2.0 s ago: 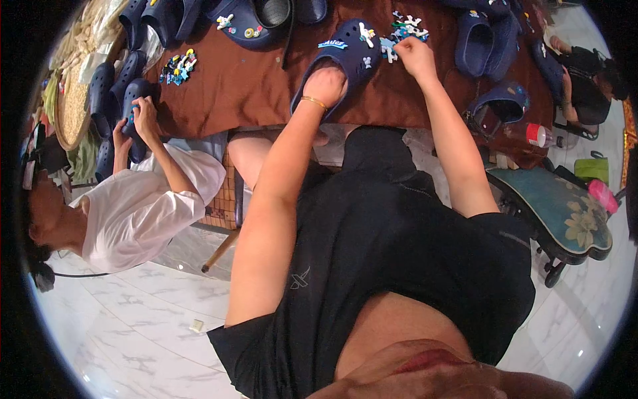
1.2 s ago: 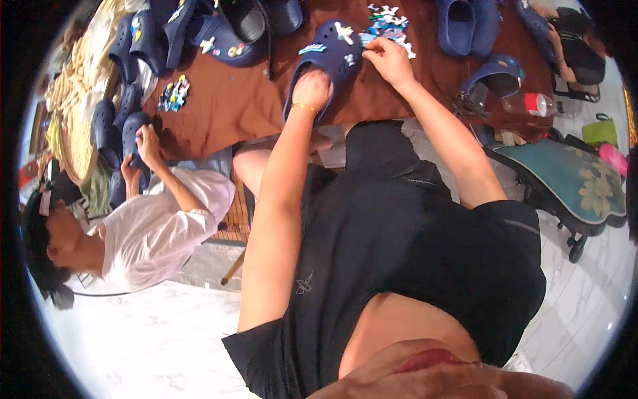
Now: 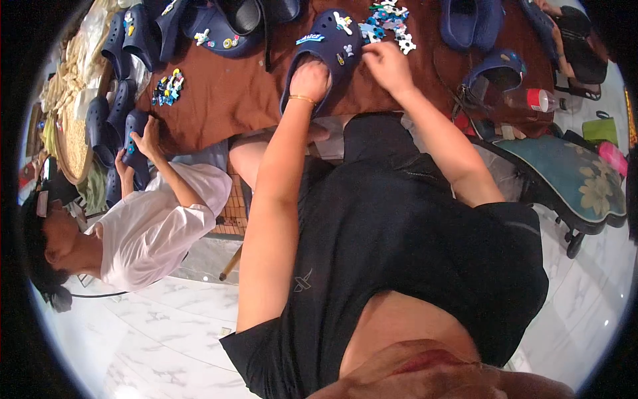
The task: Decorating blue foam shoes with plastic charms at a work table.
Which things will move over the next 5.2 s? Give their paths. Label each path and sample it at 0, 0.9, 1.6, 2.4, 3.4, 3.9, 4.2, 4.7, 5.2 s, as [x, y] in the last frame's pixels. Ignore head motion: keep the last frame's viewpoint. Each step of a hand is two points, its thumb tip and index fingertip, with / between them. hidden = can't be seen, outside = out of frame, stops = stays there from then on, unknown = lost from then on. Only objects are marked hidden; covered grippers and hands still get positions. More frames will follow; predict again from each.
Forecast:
smartphone: [477, 91] [477, 91] [477, 91] [477, 91] [477, 91] [481, 87] [490, 79] stops
small white plastic charm: [363, 51] [354, 23] [322, 23] [324, 26] [320, 24] [319, 26] [318, 25] [326, 33] [319, 26]
right hand: [368, 56]/[370, 49] [358, 27]/[358, 25] [329, 18]/[324, 16] [328, 27]/[326, 20] [465, 50]/[475, 46] [472, 83]/[499, 87] [476, 79]/[498, 81] [478, 86]/[502, 83] [477, 80]/[502, 78]

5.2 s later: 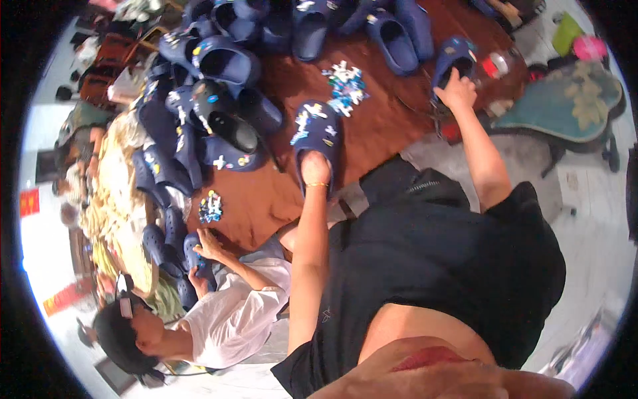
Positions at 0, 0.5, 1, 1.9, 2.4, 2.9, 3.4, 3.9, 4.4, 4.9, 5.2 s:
navy foam clog with charms: [317, 142] [314, 144] [315, 141] [316, 143] [316, 145] [307, 142] [312, 170] [183, 125] hidden hidden hidden
navy foam clog with charms: [393, 42] [393, 42] [393, 42] [393, 42] [393, 42] [393, 42] [393, 42] [393, 42] [393, 42] [392, 38] [374, 55]
smartphone: [452, 80] [451, 94] stops
left hand: [324, 160]/[320, 161] [321, 165]/[319, 161] [323, 174]/[321, 162] [325, 174]/[322, 163] [335, 185]/[326, 175] [319, 183]/[310, 178] [298, 211]/[297, 202] [197, 164]/[188, 160] [281, 143]/[264, 128] [322, 198]/[309, 187] [318, 186]/[308, 177]
right hand: [441, 90]/[458, 73] [380, 142]/[376, 126] [456, 97]/[473, 89] [458, 97]/[468, 93] [445, 101]/[450, 87] [393, 140]/[389, 138] [386, 136]/[386, 135] [393, 134]/[394, 133] [394, 101]/[393, 97] [405, 64]/[406, 57] [398, 69]/[396, 56]

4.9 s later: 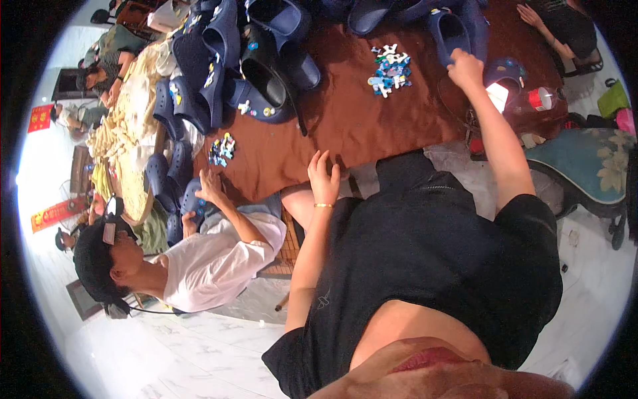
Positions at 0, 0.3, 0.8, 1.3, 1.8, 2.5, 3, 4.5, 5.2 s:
navy foam clog with charms: [450, 36] [428, 46] [345, 131] [345, 125] [341, 124] stops
blue and white lettering charm: hidden hidden hidden hidden hidden [386, 76] [357, 108] stops
left hand: [336, 168]/[327, 153] [336, 155]/[329, 143] [337, 145]/[318, 130] [359, 146]/[357, 140] [351, 141]/[351, 144] [352, 139]/[351, 143] stops
right hand: [455, 65]/[457, 58] [449, 66]/[451, 54] [372, 138]/[370, 134] [374, 106]/[372, 99] [392, 86]/[392, 79] [391, 81]/[392, 78] [368, 115]/[369, 112] [366, 124]/[363, 121] [364, 123]/[362, 120]

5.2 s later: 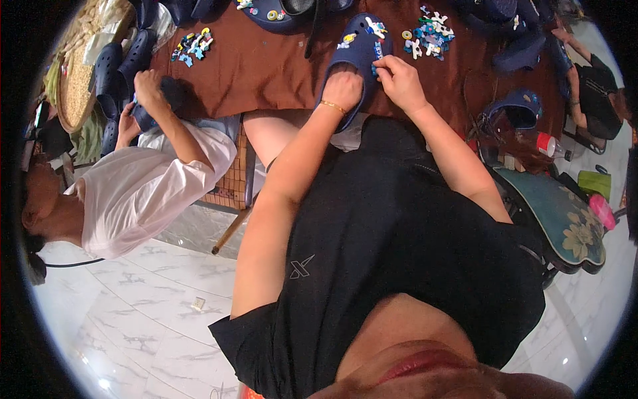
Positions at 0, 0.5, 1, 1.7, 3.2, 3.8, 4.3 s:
blue and white lettering charm: [378, 50] [373, 47] [378, 55] [382, 58] [382, 57] [383, 57] [370, 33]
blue flower charm: [375, 70] [370, 68] [371, 69] [374, 72] [375, 71] [376, 71] [361, 50]
left hand: [358, 83]/[354, 87] [354, 82]/[351, 84] [355, 82]/[352, 85] [357, 84]/[354, 86] [357, 82]/[354, 85] [359, 83]/[355, 87] [352, 70]/[348, 60]
right hand: [381, 70]/[381, 66] [373, 68]/[375, 64] [401, 58]/[405, 52] [417, 32]/[416, 31] [367, 27]/[371, 21] [372, 25]/[381, 16] [367, 119]/[374, 93]

